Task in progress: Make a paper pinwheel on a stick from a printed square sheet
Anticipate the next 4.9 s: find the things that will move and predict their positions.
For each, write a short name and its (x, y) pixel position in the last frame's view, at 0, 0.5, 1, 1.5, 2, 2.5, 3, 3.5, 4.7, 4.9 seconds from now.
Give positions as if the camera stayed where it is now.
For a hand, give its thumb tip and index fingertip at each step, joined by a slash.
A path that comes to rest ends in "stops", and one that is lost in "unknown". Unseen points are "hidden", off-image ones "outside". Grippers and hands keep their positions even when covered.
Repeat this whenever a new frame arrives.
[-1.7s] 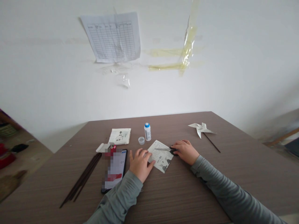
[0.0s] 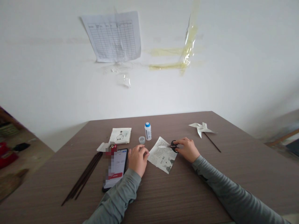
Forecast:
black-handled scissors: (170, 146) (170, 145) (177, 136) (179, 134) (179, 133) (176, 142) (172, 151) (166, 155) (163, 159) (162, 159)
creased printed paper square: (162, 154) (164, 154) (166, 143) (167, 139) (164, 141) (155, 136) (150, 133) (146, 132) stops
left hand: (144, 154)/(148, 155) (145, 152)/(150, 151) (153, 152)/(151, 147) (164, 152)/(158, 154) (164, 153)/(157, 154) (158, 149)/(152, 150) (156, 146)/(150, 148) (154, 144)/(149, 146) (156, 144)/(150, 146) (157, 144)/(150, 146)
right hand: (176, 148)/(171, 144) (176, 149)/(171, 144) (178, 141)/(176, 138) (175, 139)/(178, 137) (176, 139)/(177, 139) unknown

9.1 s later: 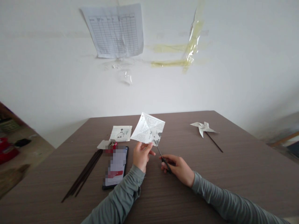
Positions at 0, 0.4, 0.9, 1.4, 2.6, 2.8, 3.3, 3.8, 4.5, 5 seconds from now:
creased printed paper square: (149, 129) (150, 130) (150, 130) (150, 131) (152, 130) (151, 130) (153, 131) stops
left hand: (157, 141)/(149, 143) (158, 142)/(150, 143) (158, 142)/(150, 143) (158, 142)/(151, 144) (159, 143)/(152, 143) (159, 143)/(152, 143) (160, 145)/(153, 143) stops
right hand: (157, 164)/(159, 164) (157, 163)/(158, 164) (158, 164)/(159, 165) (157, 163)/(158, 163) (157, 162)/(158, 162) (157, 162)/(158, 161) (158, 161)/(158, 160) (158, 161)/(158, 161) (158, 160)/(158, 159) (157, 160)/(158, 158)

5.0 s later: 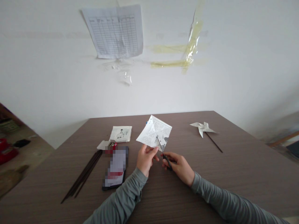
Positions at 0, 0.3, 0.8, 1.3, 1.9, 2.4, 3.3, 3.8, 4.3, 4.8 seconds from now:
black-handled scissors: (164, 153) (164, 153) (164, 154) (167, 157) (178, 140) (181, 137) (177, 141) (175, 141) (171, 147) (165, 157)
creased printed paper square: (154, 133) (155, 133) (154, 133) (151, 131) (163, 140) (166, 135) (163, 137) (161, 136) (150, 131) (147, 130)
left hand: (162, 146)/(155, 145) (163, 146)/(156, 146) (162, 146)/(155, 145) (155, 143)/(150, 143) (157, 145)/(153, 147) (162, 147)/(156, 149) (165, 152)/(159, 152) (163, 151)/(157, 150) (155, 145)/(150, 146) (153, 144)/(148, 144)
right hand: (158, 161)/(158, 159) (158, 160)/(158, 159) (158, 161)/(159, 160) (164, 162)/(162, 157) (175, 144)/(175, 139) (173, 143)/(177, 138) (169, 146)/(174, 141) (168, 147)/(172, 142) (167, 150)/(166, 148) (160, 168)/(161, 160)

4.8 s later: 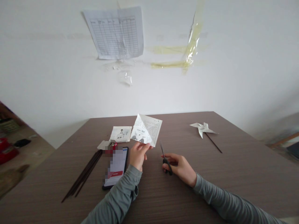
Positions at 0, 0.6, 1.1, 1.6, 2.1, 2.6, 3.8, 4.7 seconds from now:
right hand: (158, 167)/(160, 160) (157, 170)/(158, 166) (157, 171)/(158, 166) (157, 171)/(158, 166) (157, 170)/(158, 166) (157, 169)/(157, 164) stops

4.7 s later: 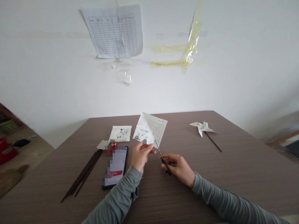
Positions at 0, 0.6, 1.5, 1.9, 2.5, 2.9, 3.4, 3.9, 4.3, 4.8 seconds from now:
creased printed paper square: (150, 129) (151, 130) (151, 130) (151, 131) (151, 131) (153, 132) stops

